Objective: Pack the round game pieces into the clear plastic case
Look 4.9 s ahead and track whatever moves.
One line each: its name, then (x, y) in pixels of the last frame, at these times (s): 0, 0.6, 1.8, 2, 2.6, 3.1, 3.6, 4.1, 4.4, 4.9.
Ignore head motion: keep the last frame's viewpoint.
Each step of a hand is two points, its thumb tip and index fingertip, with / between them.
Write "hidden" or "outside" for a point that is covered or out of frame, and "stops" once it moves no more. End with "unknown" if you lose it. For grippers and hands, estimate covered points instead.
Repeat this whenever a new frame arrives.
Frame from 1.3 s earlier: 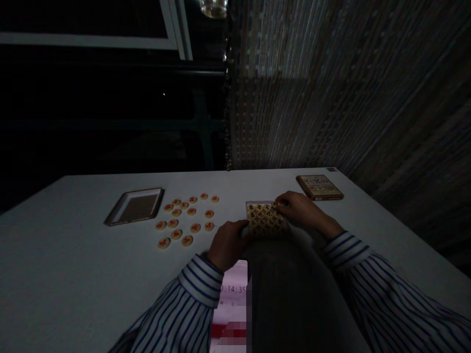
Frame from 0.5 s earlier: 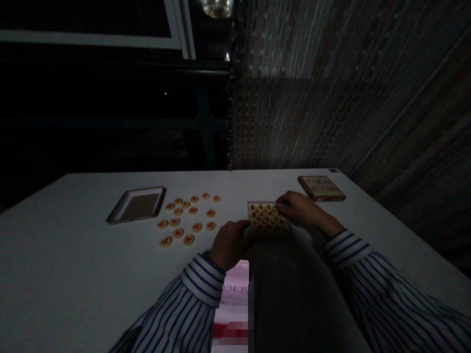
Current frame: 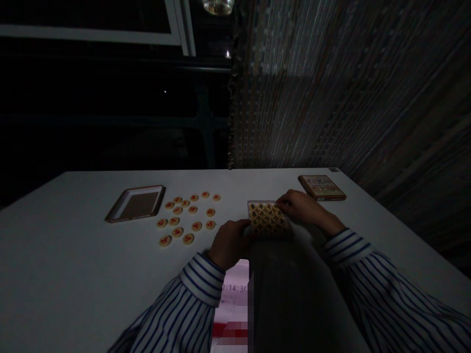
left hand: (254, 233)/(255, 223) (255, 233)/(256, 223) (254, 233)/(255, 224) (254, 233)/(255, 224) (253, 234)/(255, 226) (250, 233)/(252, 223) (249, 233)/(252, 223) (243, 228)/(243, 219) (236, 220)/(236, 218) (211, 203)/(212, 203)
right hand: (281, 205)/(278, 203) (281, 205)/(277, 204) (282, 206)/(280, 203) (290, 216)/(286, 209) (295, 238)/(283, 216) (291, 235)/(282, 215) (290, 235)/(283, 215) (291, 235)/(284, 216) (292, 232)/(287, 214) (305, 217)/(300, 211)

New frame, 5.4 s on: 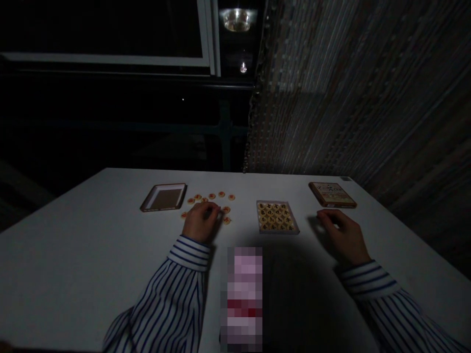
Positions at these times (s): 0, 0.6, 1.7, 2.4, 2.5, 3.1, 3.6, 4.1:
round game piece with red character: (227, 220) (227, 220) (227, 221) (226, 212) (226, 210) (232, 211) (241, 216) (253, 212)
left hand: (218, 208)/(218, 209) (213, 205)/(214, 205) (228, 224)/(228, 217) (229, 215)/(229, 209) (228, 213)/(228, 207) (237, 215)/(235, 207) (249, 220)/(245, 214) (259, 214)/(256, 211)
right hand: (319, 215)/(319, 215) (294, 194)/(291, 194) (247, 212)/(243, 211) (248, 212)/(243, 210) (248, 212)/(244, 210) (256, 215)/(252, 213) (271, 221)/(267, 222) (274, 220)/(269, 221)

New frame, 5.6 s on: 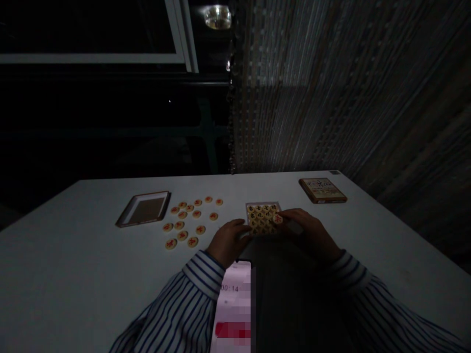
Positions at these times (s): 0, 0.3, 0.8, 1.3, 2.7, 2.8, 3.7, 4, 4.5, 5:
right hand: (281, 225)/(278, 215) (288, 225)/(285, 217) (286, 228)/(283, 220) (285, 227)/(282, 223) (284, 229)/(282, 226) (285, 229)/(282, 225) (284, 229)/(282, 227) (286, 229)/(283, 225) (286, 230)/(283, 225) (289, 235)/(284, 219)

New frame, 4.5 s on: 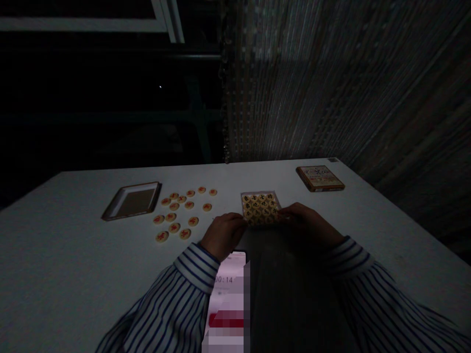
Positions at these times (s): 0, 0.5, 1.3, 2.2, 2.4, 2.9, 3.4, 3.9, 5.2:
left hand: (245, 227)/(250, 225) (246, 227)/(251, 224) (245, 228)/(250, 225) (246, 228)/(250, 226) (247, 228)/(250, 225) (241, 223)/(242, 222) (227, 217)/(229, 216) (214, 211)/(216, 211) (204, 207)/(203, 199)
right hand: (282, 219)/(279, 214) (286, 224)/(280, 209) (285, 224)/(278, 208) (284, 225)/(277, 207) (284, 224)/(279, 205) (287, 211)/(286, 206) (291, 208)/(288, 206) (292, 201)/(289, 200) (235, 189)/(230, 187)

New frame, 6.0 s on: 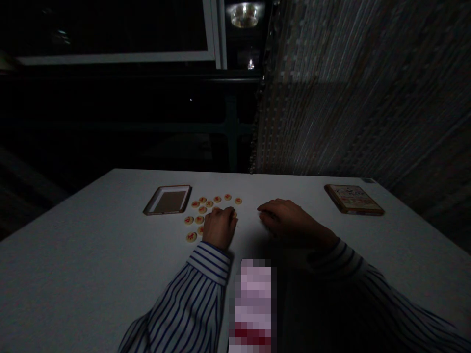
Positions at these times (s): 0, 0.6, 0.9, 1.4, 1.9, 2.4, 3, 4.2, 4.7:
round game piece with red character: (234, 214) (235, 214) (238, 212) (243, 213) (250, 217) (261, 225) (275, 228) stops
left hand: (236, 219)/(233, 211) (237, 215)/(235, 208) (239, 215)/(237, 206) (245, 217)/(243, 208) (251, 220)/(250, 212) (261, 230)/(262, 221) (270, 238)/(271, 228) (273, 241)/(274, 229) (271, 233)/(274, 227)
right hand: (263, 216)/(257, 210) (261, 219)/(257, 213) (262, 219)/(257, 213) (266, 219)/(261, 213) (279, 223)/(272, 216) (296, 223)/(290, 214) (288, 232)/(282, 225) (285, 234)/(278, 230) (285, 231)/(280, 229)

